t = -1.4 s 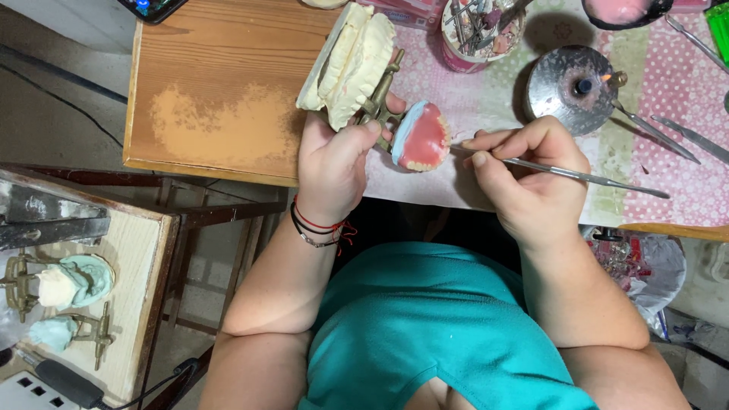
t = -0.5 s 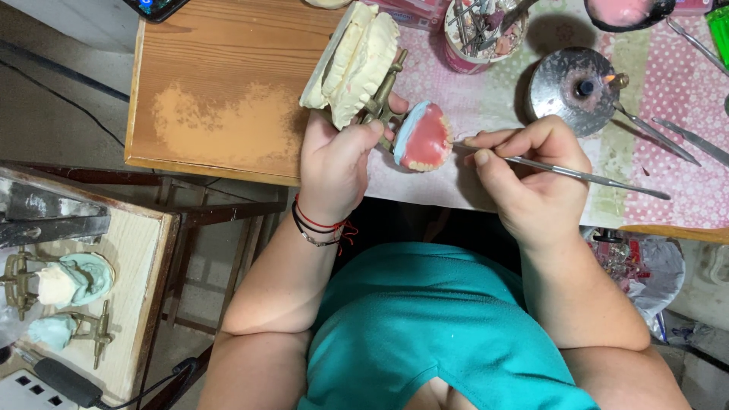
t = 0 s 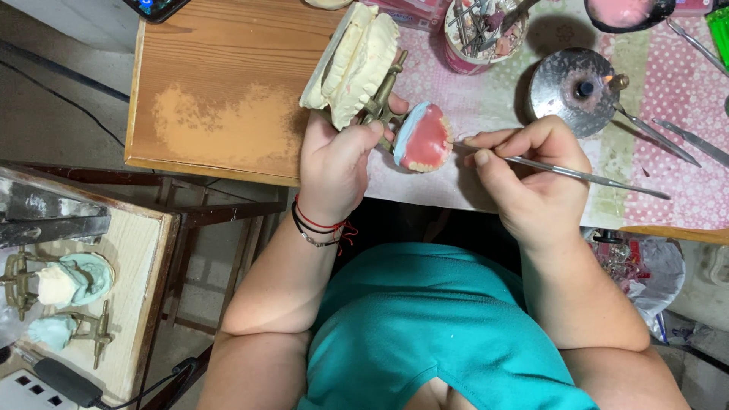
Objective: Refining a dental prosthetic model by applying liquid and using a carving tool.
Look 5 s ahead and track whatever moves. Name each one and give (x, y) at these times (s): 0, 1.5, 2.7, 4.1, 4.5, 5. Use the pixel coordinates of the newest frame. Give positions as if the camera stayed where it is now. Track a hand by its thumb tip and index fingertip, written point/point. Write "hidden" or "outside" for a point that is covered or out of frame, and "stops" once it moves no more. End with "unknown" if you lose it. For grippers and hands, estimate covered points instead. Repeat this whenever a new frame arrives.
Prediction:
brass articulator with plaster cast and pink wax denture: (376, 105) (375, 105) (376, 109) (377, 111) (376, 111) (353, 102)
metal wax carving tool: (562, 171) (562, 173) (561, 166) (569, 162) (564, 162) (547, 161)
left hand: (378, 127)/(384, 92) (377, 127)/(381, 86) (380, 132)/(389, 101) (379, 132)/(385, 96) (377, 132)/(381, 94) (357, 123)/(353, 63)

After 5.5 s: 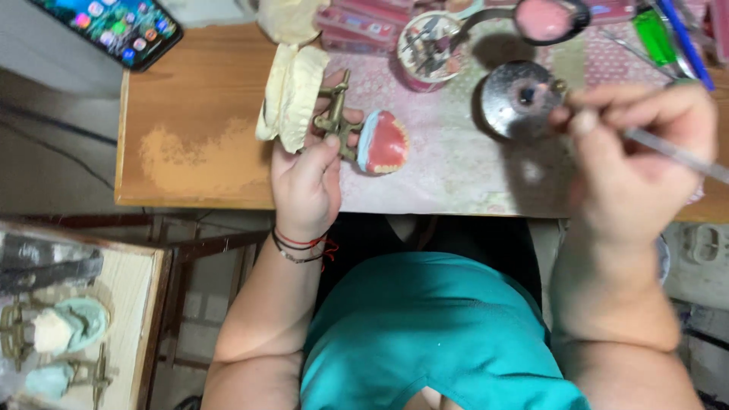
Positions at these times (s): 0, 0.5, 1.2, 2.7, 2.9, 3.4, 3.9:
brass articulator with plaster cast and pink wax denture: (334, 120) (348, 125) (355, 127) (386, 115) (386, 118) (387, 121) (394, 124)
metal wax carving tool: (649, 140) outside outside (566, 216) (568, 213) (571, 210) (692, 207)
translucent plastic squeeze bottle with nozzle: hidden outside outside (517, 196) (517, 190) (517, 186) (674, 146)
left hand: (336, 138)/(327, 92) (352, 141)/(338, 83) (355, 138)/(359, 104) (388, 136)/(396, 66) (385, 135)/(395, 62) (386, 139)/(395, 71) (405, 149)/(406, 74)
right hand: (584, 109)/(625, 121) outside outside (497, 227)/(536, 177) (498, 224)/(542, 169) (499, 223)/(542, 163) (633, 190)/(698, 135)

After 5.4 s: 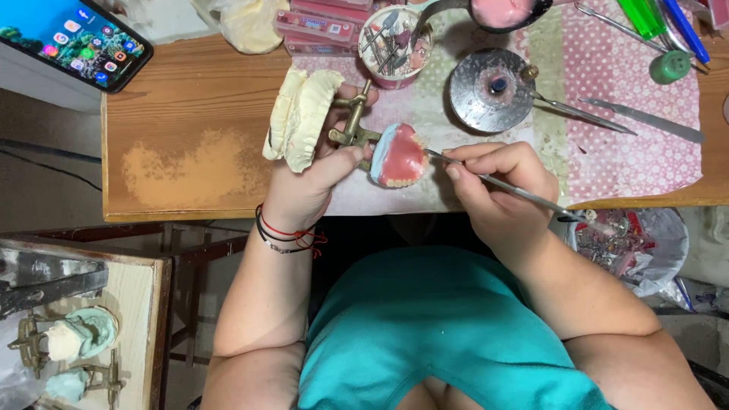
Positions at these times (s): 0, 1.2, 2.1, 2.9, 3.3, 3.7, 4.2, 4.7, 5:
brass articulator with plaster cast and pink wax denture: (347, 134) (348, 136) (347, 136) (345, 134) (344, 134) (344, 133) (338, 133) (310, 130) (309, 145)
metal wax carving tool: (506, 187) (496, 191) (509, 209) (497, 205) (498, 201) (516, 205) (528, 190) (717, 154) outside
left hand: (367, 152)/(355, 93) (364, 152)/(353, 98) (364, 151)/(352, 99) (363, 151)/(350, 97) (363, 150)/(349, 94) (361, 151)/(348, 97) (358, 149)/(338, 94) (336, 138)/(307, 84) (334, 149)/(285, 89)
right hand: (452, 168)/(472, 172) (450, 165)/(470, 172) (450, 171)/(469, 187) (443, 170)/(459, 180) (448, 170)/(470, 178) (450, 171)/(472, 185) (473, 165)/(499, 164) unknown

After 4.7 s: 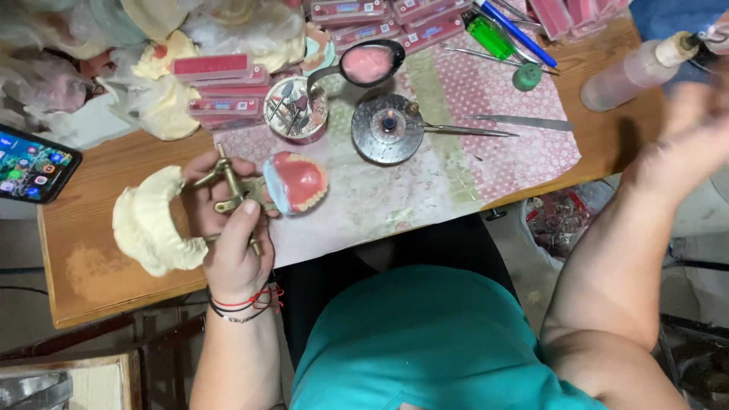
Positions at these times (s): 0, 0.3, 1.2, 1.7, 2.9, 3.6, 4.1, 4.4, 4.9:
brass articulator with plaster cast and pink wax denture: (231, 199) (229, 214) (229, 250) (227, 249) (265, 201) (269, 202) (269, 202) stops
metal wax carving tool: (577, 137) (641, 107) (407, 223) (413, 219) (559, 191) (425, 193) stops
translucent plastic squeeze bottle with nozzle: (633, 73) (632, 79) (359, 210) (364, 216) (576, 99) hidden hidden hidden hidden
left hand: (256, 201)/(220, 160) (253, 212)/(196, 171) (252, 249)/(186, 214) (251, 250)/(184, 213) (279, 209)/(252, 167) (280, 206)/(255, 163) (278, 205)/(257, 161) (275, 206)/(256, 162) (276, 204)/(257, 168)

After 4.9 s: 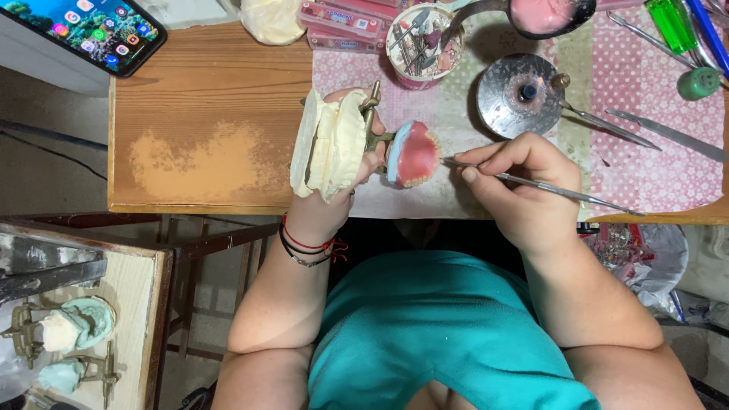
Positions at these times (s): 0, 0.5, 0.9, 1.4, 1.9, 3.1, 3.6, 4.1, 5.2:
brass articulator with plaster cast and pink wax denture: (362, 143) (362, 144) (362, 144) (362, 144) (362, 145) (361, 144) (361, 144) (360, 144) (361, 162)
left hand: (378, 150)/(366, 102) (376, 150)/(365, 102) (377, 152)/(366, 104) (376, 151)/(368, 107) (377, 150)/(367, 103) (376, 150)/(365, 101) (378, 150)/(365, 96) (375, 151)/(362, 96) (378, 169)/(358, 115)

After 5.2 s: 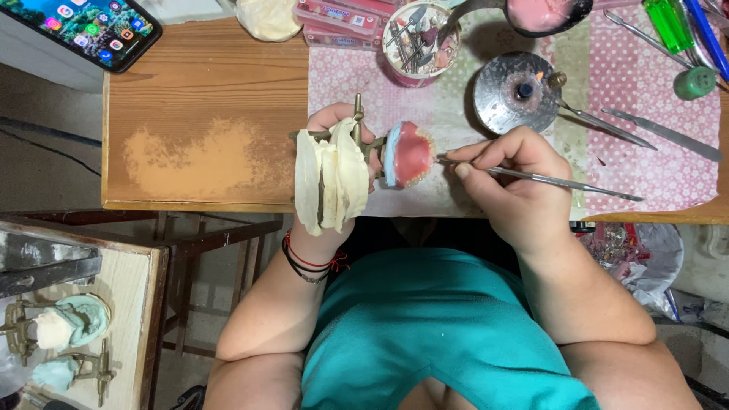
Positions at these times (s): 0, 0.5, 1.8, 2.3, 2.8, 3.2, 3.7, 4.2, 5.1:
brass articulator with plaster cast and pink wax denture: (358, 159) (358, 159) (358, 159) (357, 158) (357, 159) (357, 159) (357, 159) (357, 186) (360, 196)
left hand: (374, 167)/(355, 113) (367, 152)/(356, 113) (377, 158)/(357, 111) (381, 164)/(355, 112) (380, 168)/(355, 112) (377, 169)/(354, 111) (375, 169)/(353, 112) (382, 187)/(353, 133) (368, 169)/(355, 141)

